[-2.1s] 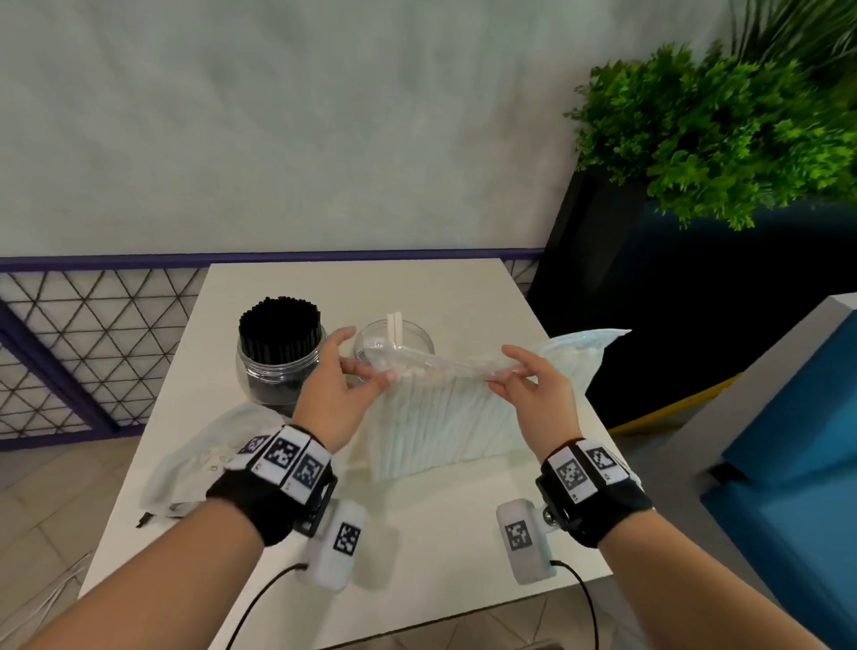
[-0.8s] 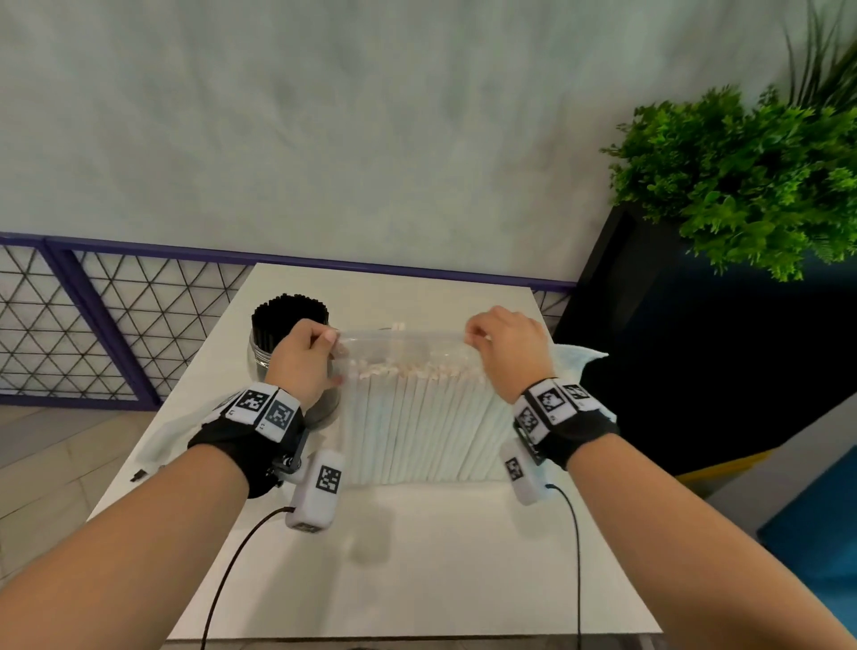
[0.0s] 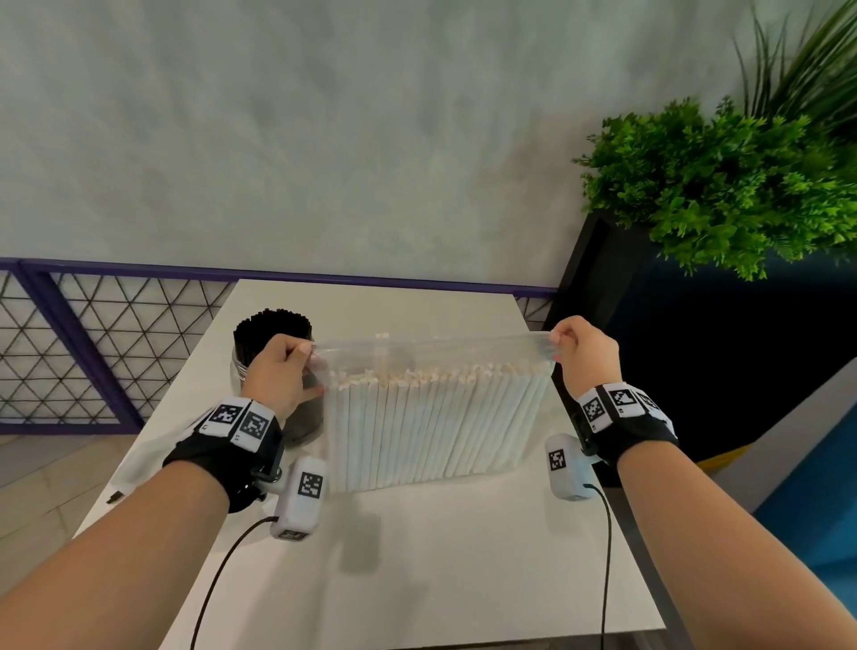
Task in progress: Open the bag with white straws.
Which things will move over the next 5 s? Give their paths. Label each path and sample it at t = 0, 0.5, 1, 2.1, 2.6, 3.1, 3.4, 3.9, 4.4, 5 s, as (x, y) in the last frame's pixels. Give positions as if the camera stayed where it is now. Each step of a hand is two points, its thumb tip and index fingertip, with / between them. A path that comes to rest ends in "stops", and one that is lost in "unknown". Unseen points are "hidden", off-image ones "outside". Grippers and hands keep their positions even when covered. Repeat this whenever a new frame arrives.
clear plastic bag of white straws: (433, 414) (453, 392) (431, 398) (427, 413) (426, 410) (420, 426) (413, 432) (442, 416) (296, 355) (214, 435)
left hand: (302, 344)/(312, 349) (419, 342)/(406, 300) (353, 346)/(383, 349) (337, 376)/(358, 374) (337, 381)/(354, 380) (343, 389)/(357, 388) (385, 373)/(404, 372) (360, 371)/(349, 344) (274, 368)/(266, 323) (173, 411)/(125, 318)
right hand: (568, 333)/(553, 337) (490, 252)/(483, 251) (529, 327)/(543, 296) (522, 325)/(513, 320) (536, 326)/(524, 323) (525, 348)/(511, 340) (409, 425)/(452, 319) (461, 375)/(455, 385) (373, 320)/(362, 324) (281, 411)/(272, 399)

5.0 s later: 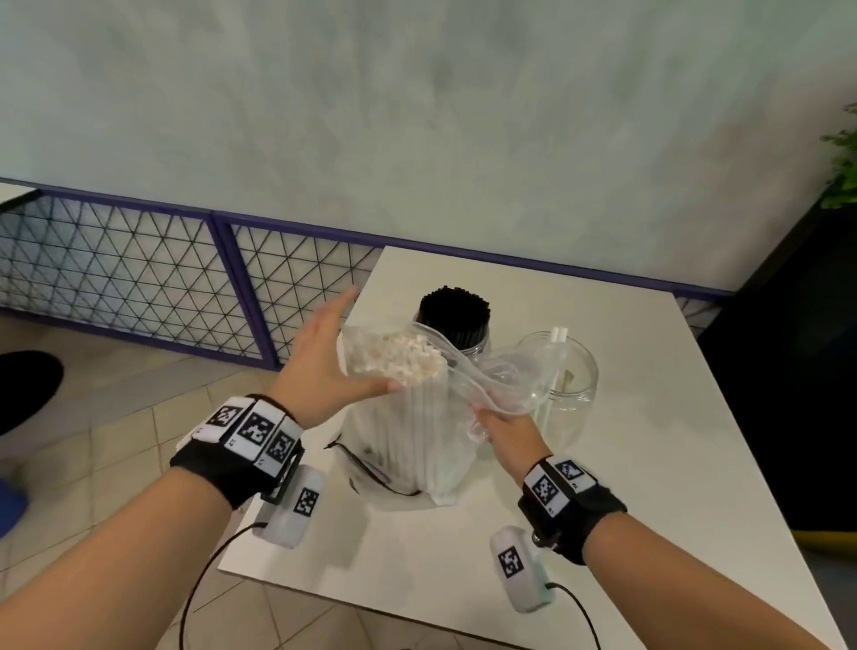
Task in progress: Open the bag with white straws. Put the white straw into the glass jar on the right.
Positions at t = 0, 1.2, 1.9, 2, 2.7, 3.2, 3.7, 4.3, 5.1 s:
clear plastic bag of white straws: (422, 413) (448, 432) (417, 432) (414, 427) (404, 430) (416, 439) stops
left hand: (400, 387)/(358, 289) (428, 420)/(450, 349) (409, 409)/(419, 372) (400, 399)/(402, 386) (370, 388)/(377, 333) (377, 365)/(397, 360) (390, 369)/(404, 375) (397, 368)/(420, 372) (359, 391)/(374, 376)
right hand: (475, 398)/(466, 384) (530, 394)/(507, 394) (442, 420)/(455, 380) (430, 437)/(463, 373) (418, 482)/(461, 390) (411, 416)/(455, 348) (406, 436)/(435, 347) (408, 439)/(432, 349) (419, 431)/(444, 367)

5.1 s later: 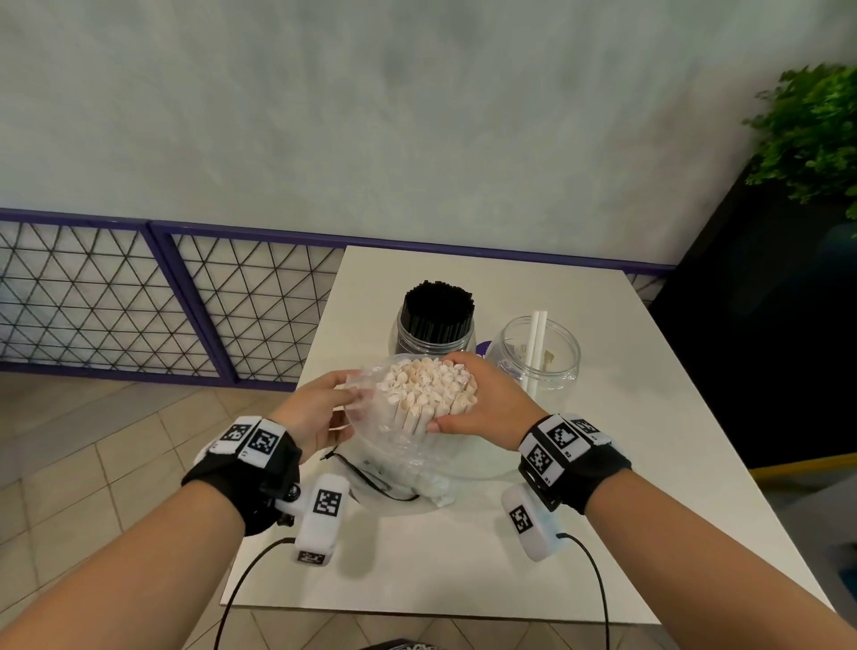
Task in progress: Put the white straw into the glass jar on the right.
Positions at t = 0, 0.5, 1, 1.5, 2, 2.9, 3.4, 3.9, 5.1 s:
clear plastic bag of white straws: (418, 440) (425, 445) (420, 446) (419, 446) (413, 461) (415, 468) (402, 466) (412, 472) (415, 467)
left hand: (358, 395)/(372, 378) (374, 366)/(386, 374) (382, 355)/(370, 325) (419, 437)/(389, 347) (405, 464)/(388, 396) (404, 472)/(395, 428) (434, 439)/(413, 326) (448, 430)/(427, 336) (437, 387)/(433, 382)
right hand: (428, 427)/(441, 360) (428, 436)/(438, 366) (428, 436)/(436, 365) (453, 430)/(485, 360) (425, 472)/(450, 401) (420, 441)/(441, 376) (405, 434)/(429, 383) (399, 443)/(424, 361) (432, 407)/(441, 393)

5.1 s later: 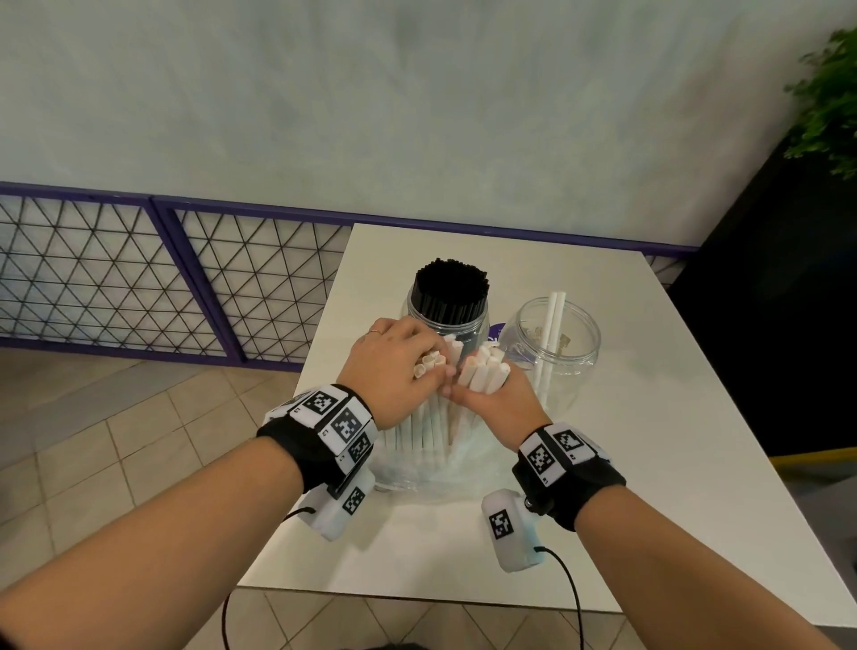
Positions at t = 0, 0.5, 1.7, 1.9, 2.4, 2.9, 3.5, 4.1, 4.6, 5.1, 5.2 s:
clear plastic bag of white straws: (426, 453) (421, 452) (464, 443) (474, 441) (478, 438) (477, 439) (477, 440) (440, 436) (422, 435) (424, 439) (427, 442)
handful of white straws: (478, 382) (467, 384) (630, 281) (588, 328) (554, 355) (559, 336) (565, 343) stops
left hand: (451, 370)/(445, 365) (440, 371)/(439, 324) (461, 357)/(453, 343) (463, 355)/(455, 341) (467, 351)/(458, 336) (463, 352)/(455, 336) (466, 349)/(458, 334) (474, 353)/(453, 316) (460, 347)/(450, 341) (446, 346)/(443, 345) (442, 348)/(440, 345)
right hand: (444, 391)/(453, 376) (440, 385)/(442, 370) (622, 241)/(614, 244) (580, 281)/(584, 290) (541, 303)/(540, 274) (567, 273)/(561, 266) (585, 275)/(593, 249) (440, 397)/(446, 340) (450, 383)/(460, 355) (452, 364)/(458, 364) (448, 377)/(454, 369)

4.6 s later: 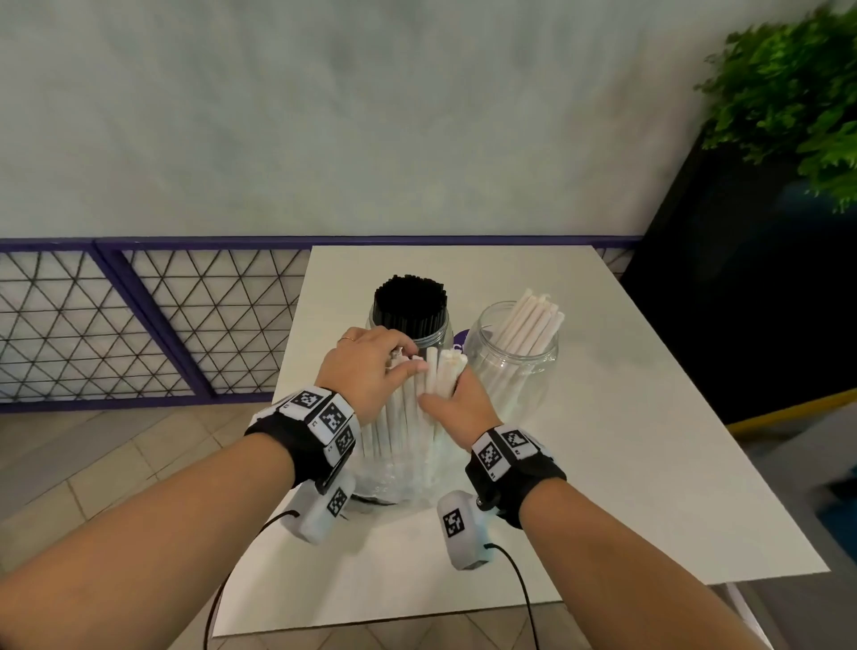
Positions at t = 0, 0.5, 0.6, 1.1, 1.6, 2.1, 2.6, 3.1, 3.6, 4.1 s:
clear plastic bag of white straws: (395, 453) (398, 457) (402, 458) (406, 460) (426, 455) stops
handful of white straws: (445, 382) (447, 379) (445, 385) (470, 377) (588, 287) (523, 358) (513, 358) (507, 354) (514, 344) (529, 352)
left hand: (422, 361)/(413, 356) (410, 362)/(407, 361) (406, 365)/(404, 362) (401, 368)/(400, 364) (405, 366)/(403, 365) (406, 366)/(404, 364) (401, 366)/(400, 365) (399, 364)/(399, 365) (395, 365)/(394, 363) (396, 365)/(393, 357)
right hand: (419, 397)/(426, 368) (417, 379)/(423, 378) (415, 391)/(421, 383) (438, 354)/(435, 357) (570, 243)/(565, 254) (503, 301)/(500, 292) (500, 311)/(496, 310) (509, 308)/(504, 294) (527, 288)/(523, 275) (504, 287)/(509, 252)

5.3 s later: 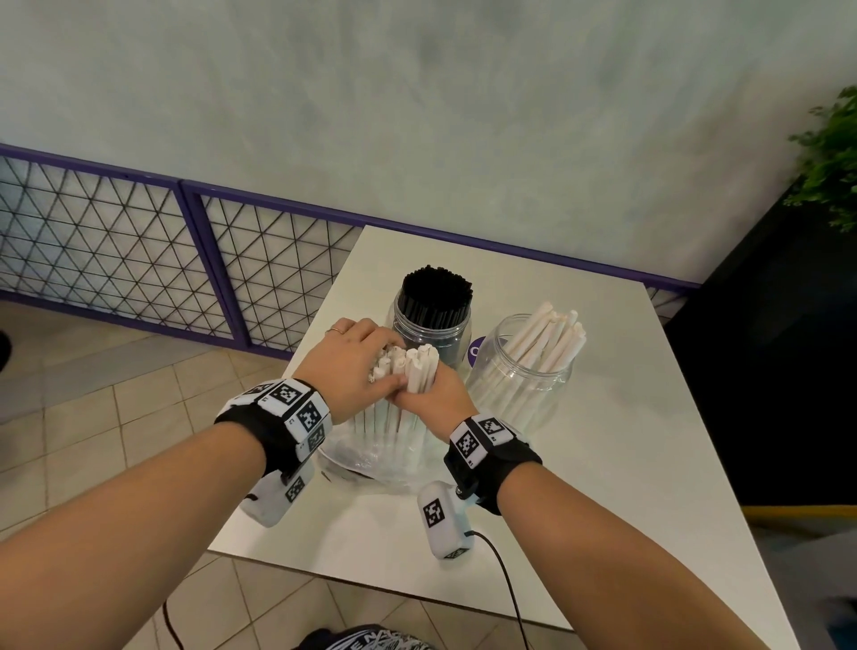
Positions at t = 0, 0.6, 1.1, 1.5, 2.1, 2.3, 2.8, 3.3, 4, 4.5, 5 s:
clear plastic bag of white straws: (386, 442) (383, 446) (379, 445) (380, 441) (409, 441) stops
handful of white straws: (418, 382) (415, 385) (428, 372) (432, 373) (586, 286) (546, 323) (526, 359) (528, 354) (514, 364) (522, 357) (520, 357)
left hand: (403, 381)/(397, 347) (404, 380)/(392, 357) (397, 374)/(387, 358) (397, 371)/(387, 355) (396, 364)/(388, 346) stops
right hand: (384, 394)/(396, 361) (386, 396)/(393, 369) (408, 372)/(414, 361) (406, 378)/(410, 370) (565, 264)/(561, 272) (527, 303)/(539, 292) (566, 337)/(570, 300) (577, 306)/(568, 294) (497, 322)/(534, 285) (528, 311)/(542, 294) (534, 313)/(543, 298)

